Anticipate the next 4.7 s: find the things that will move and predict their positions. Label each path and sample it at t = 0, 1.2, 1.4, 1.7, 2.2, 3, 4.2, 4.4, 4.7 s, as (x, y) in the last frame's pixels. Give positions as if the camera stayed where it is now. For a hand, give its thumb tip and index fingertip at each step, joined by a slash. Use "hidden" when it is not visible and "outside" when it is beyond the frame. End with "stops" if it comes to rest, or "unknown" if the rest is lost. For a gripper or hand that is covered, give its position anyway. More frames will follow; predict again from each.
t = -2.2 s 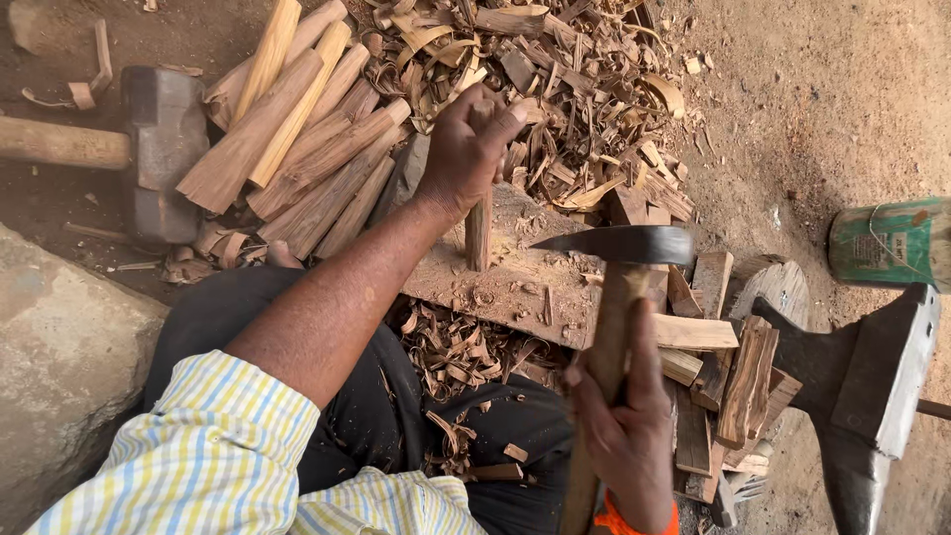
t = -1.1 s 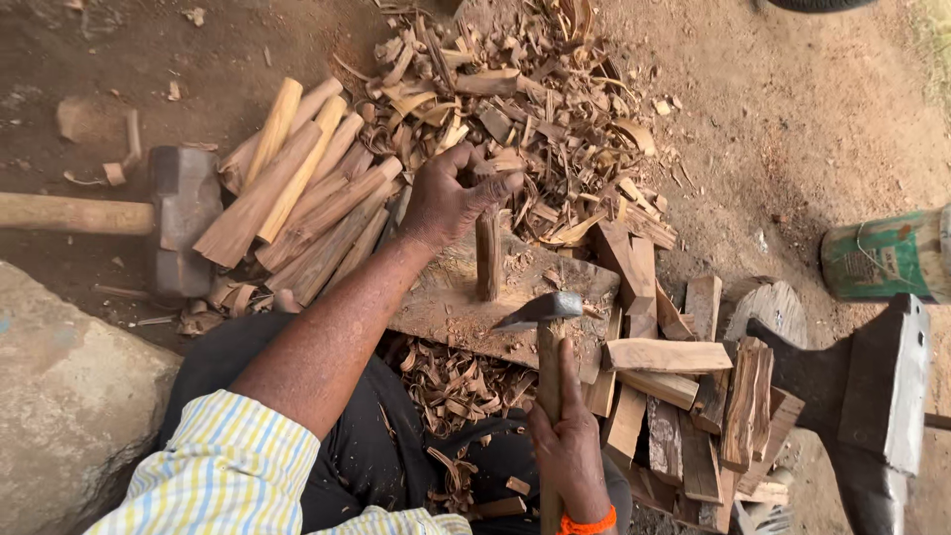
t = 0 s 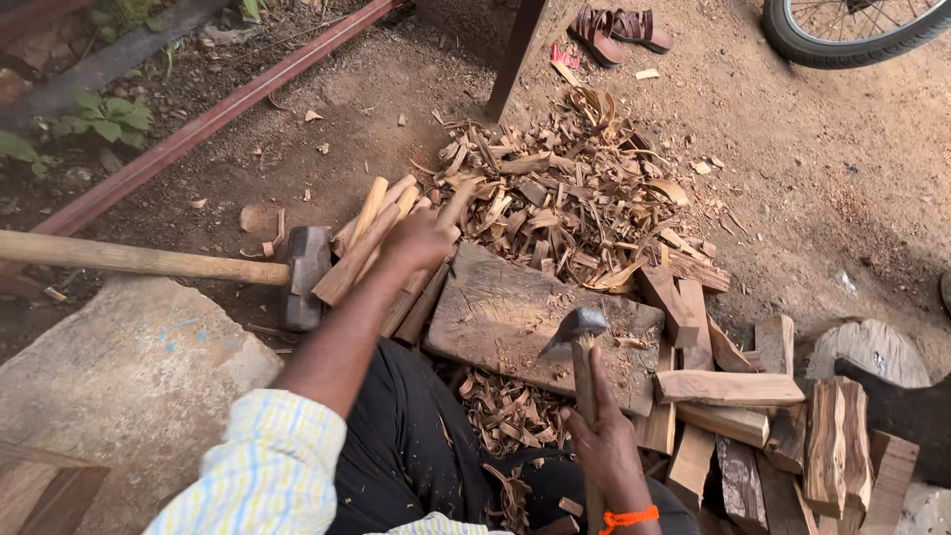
adze with wooden handle: (584, 379) (602, 381) (602, 380) (576, 379) (565, 417) (565, 417) (579, 423) (584, 406) (577, 394)
carved reddish-brown wooden peg: (446, 220) (359, 238) stops
pale yellow-brown wood block: (724, 422) (724, 422) (724, 422) (724, 422) (724, 422) (650, 402) (515, 282) (472, 281) (481, 265)
left hand: (447, 243)/(438, 236) (527, 439)/(527, 402) (496, 410)/(489, 350) (437, 476)/(436, 414) unknown
right hand: (566, 414)/(603, 355) (576, 407)/(620, 349) (573, 399)/(621, 343) (554, 399)/(593, 344) (630, 394)/(665, 363) (660, 407)/(670, 395) (562, 445)/(597, 397) (568, 441)/(604, 382) (567, 438)/(589, 374)

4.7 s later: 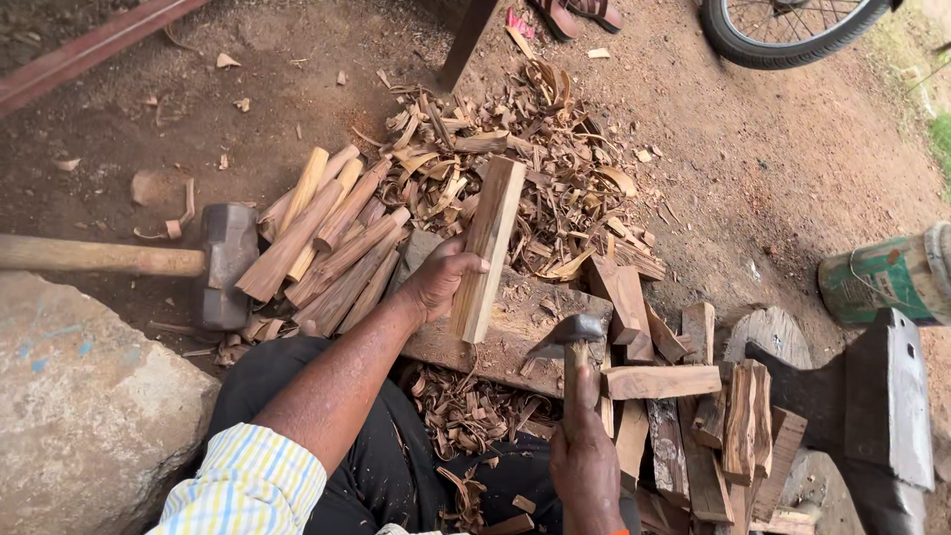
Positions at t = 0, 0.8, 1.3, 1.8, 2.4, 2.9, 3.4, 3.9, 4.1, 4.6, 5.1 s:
adze with wooden handle: (580, 389) (592, 391) (592, 387) (598, 389) (599, 394) (605, 394) (598, 388) (594, 373) (598, 370) (603, 389) (593, 390)
pale yellow-brown wood block: (487, 250) (508, 263) (517, 263) (512, 296) (535, 311) (583, 342) (554, 319) (503, 248) (504, 236) (536, 311) (552, 338)
left hand: (482, 267)/(494, 249) (497, 263)/(502, 248) (517, 284)/(509, 246) (500, 317)/(495, 259) (472, 355)/(464, 298) (520, 304)/(518, 247) (539, 279)/(513, 249) (499, 223)/(486, 200) (516, 268)/(498, 223) (474, 319)/(476, 273) (527, 301)/(521, 264)
right hand: (565, 431)/(592, 368) (563, 425)/(608, 370) (563, 420)/(606, 364) (565, 421)/(611, 365) (562, 424)/(606, 364) (567, 426)/(610, 367) (563, 421)/(607, 361) (561, 412)/(607, 355) (563, 410)/(610, 354) (570, 425)/(614, 363) (574, 435)/(604, 362)

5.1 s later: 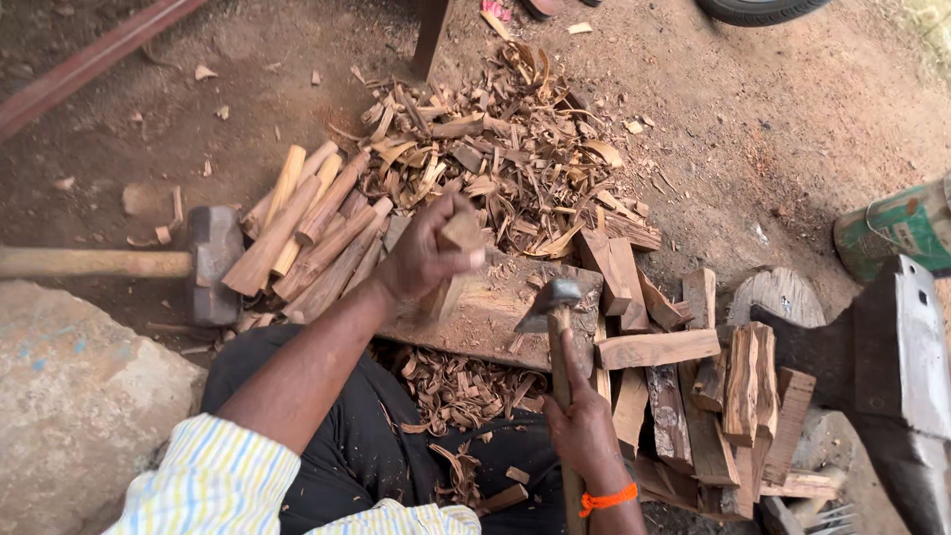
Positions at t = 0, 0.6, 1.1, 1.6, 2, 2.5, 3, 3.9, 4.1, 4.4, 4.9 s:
adze with wooden handle: (562, 354) (498, 305) (600, 302) (533, 303) (491, 303) (735, 288) (606, 289) (710, 268) (561, 275) (730, 268) (529, 292)
pale yellow-brown wood block: (452, 262) (445, 244) (451, 244) (445, 241) (443, 249) (452, 251) (455, 262) stops
left hand: (485, 262)/(482, 229) (441, 162)/(467, 194) (455, 177)/(462, 205) (453, 174)/(458, 199) (454, 173)/(466, 199) (459, 187)/(473, 210) (472, 201)/(489, 226) (472, 209)/(484, 232) (468, 205)/(483, 226) stops
right hand: (548, 400)/(575, 327) (486, 361)/(501, 281) (528, 355)/(547, 275) (519, 376)/(538, 297) (492, 346)/(505, 274) (575, 347)/(645, 253) (557, 356)/(593, 272) (619, 338)/(716, 241) (534, 338)/(577, 254) (597, 354)/(662, 268) (514, 347)/(549, 274)

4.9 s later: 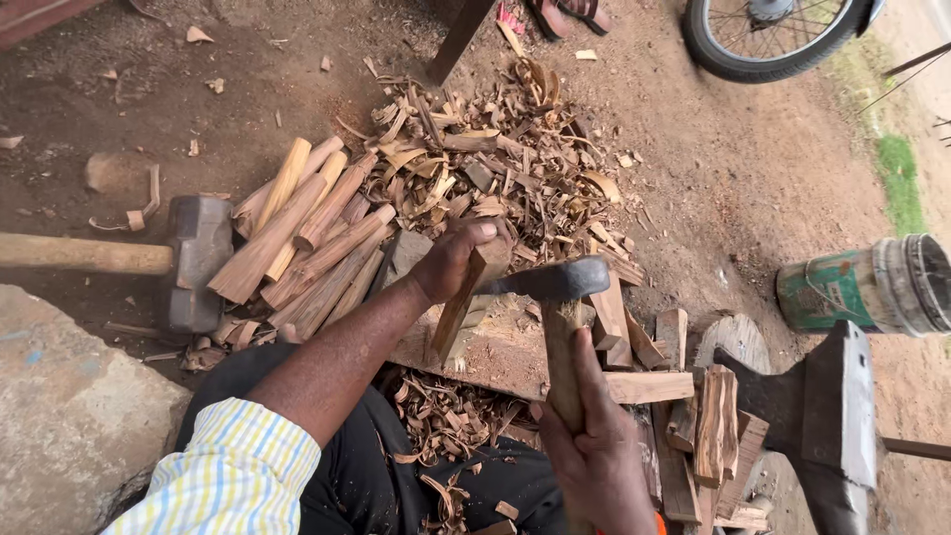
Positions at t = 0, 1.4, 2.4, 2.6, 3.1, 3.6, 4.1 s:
adze with wooden handle: (565, 351) (604, 352) (830, 392) (561, 338) (556, 342) (597, 328) (607, 323)
pale yellow-brown wood block: (470, 299) (469, 291) (469, 276) (468, 277) (473, 280) (475, 287) (473, 291)
left hand: (489, 231)/(498, 255) (481, 218)/(503, 232) (479, 210)/(495, 230) (478, 203)/(494, 222) (486, 215)/(494, 238) (503, 226)/(511, 237) (494, 224)/(511, 246)
right hand: (544, 408)/(589, 335) (531, 411)/(558, 336) (620, 425)/(696, 346) (538, 403)/(571, 322) (543, 413)/(579, 331) (569, 401)/(619, 315) (580, 402)/(631, 308)

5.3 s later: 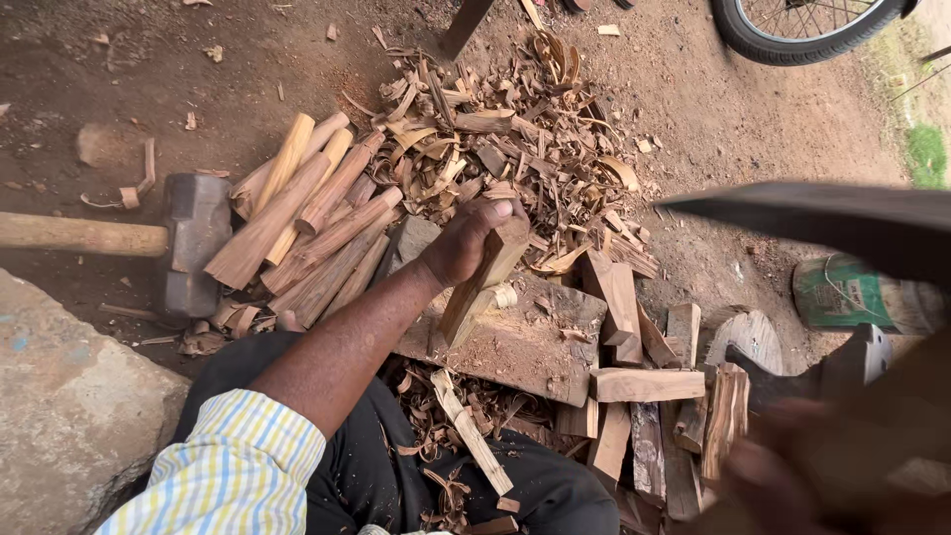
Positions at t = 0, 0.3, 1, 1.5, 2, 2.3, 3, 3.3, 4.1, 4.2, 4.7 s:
adze with wooden handle: (892, 357) (551, 340) (551, 333) (876, 359) (518, 349) (828, 381) (620, 367) (702, 377) (513, 371) (518, 380) (520, 377)
pale yellow-brown wood block: (483, 281) (485, 270) (481, 274) (483, 273) (471, 261) (483, 272) (479, 261) (485, 259) (483, 265) (476, 269) (491, 254)
left hand: (503, 208)/(521, 228) (495, 189)/(519, 209) (497, 196)/(513, 222) (492, 205)/(494, 230) (470, 175)/(496, 206) (492, 202)/(501, 223) (486, 191)/(504, 215) (485, 192)/(509, 210) (482, 192)/(509, 215) (478, 188)/(507, 209) (501, 179)/(508, 203)
right hand: (652, 426)/(751, 337) (538, 398)/(572, 319) (538, 402)/(572, 327) (609, 425)/(673, 346) (517, 400)/(539, 326) (628, 445)/(716, 369) (573, 418)/(595, 358) (631, 450)/(716, 381) (520, 426)/(536, 358) (512, 431)/(527, 359) (513, 432)/(530, 358)

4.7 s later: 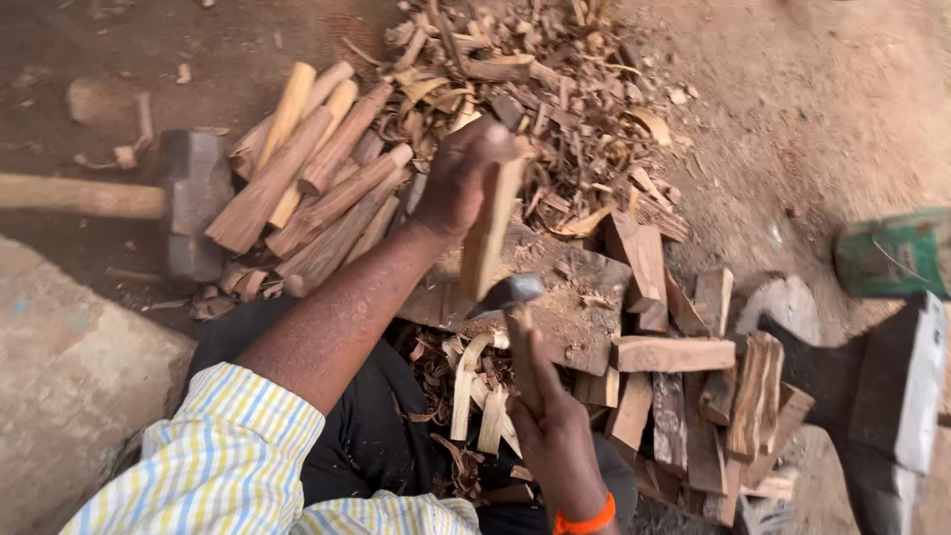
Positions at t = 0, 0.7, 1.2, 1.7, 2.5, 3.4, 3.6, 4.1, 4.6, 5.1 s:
adze with wooden handle: (523, 351) (537, 350) (547, 354) (715, 364) (664, 310) (602, 314) (562, 306) (884, 361) (902, 406) (821, 369)
pale yellow-brown wood block: (492, 221) (479, 215) (470, 222) (497, 244) (488, 250) (488, 248) (482, 234) (488, 244) (487, 239) (487, 235)
left hand: (501, 138)/(511, 166) (483, 124)/(527, 163) (490, 112)/(513, 166) (513, 167)/(513, 203) (512, 179)/(502, 210) (510, 175)/(513, 193) (505, 158)/(514, 191) (511, 173)/(495, 201) (508, 168)/(498, 194) (501, 155)/(494, 192)
right hand: (515, 406)/(534, 331) (515, 395)/(556, 329) (523, 397)/(565, 332) (633, 422)/(734, 343) (609, 388)/(694, 291) (612, 401)/(690, 320) (539, 368)/(586, 294) (580, 389)/(652, 309) (638, 411)/(750, 331) (627, 399)/(729, 320)

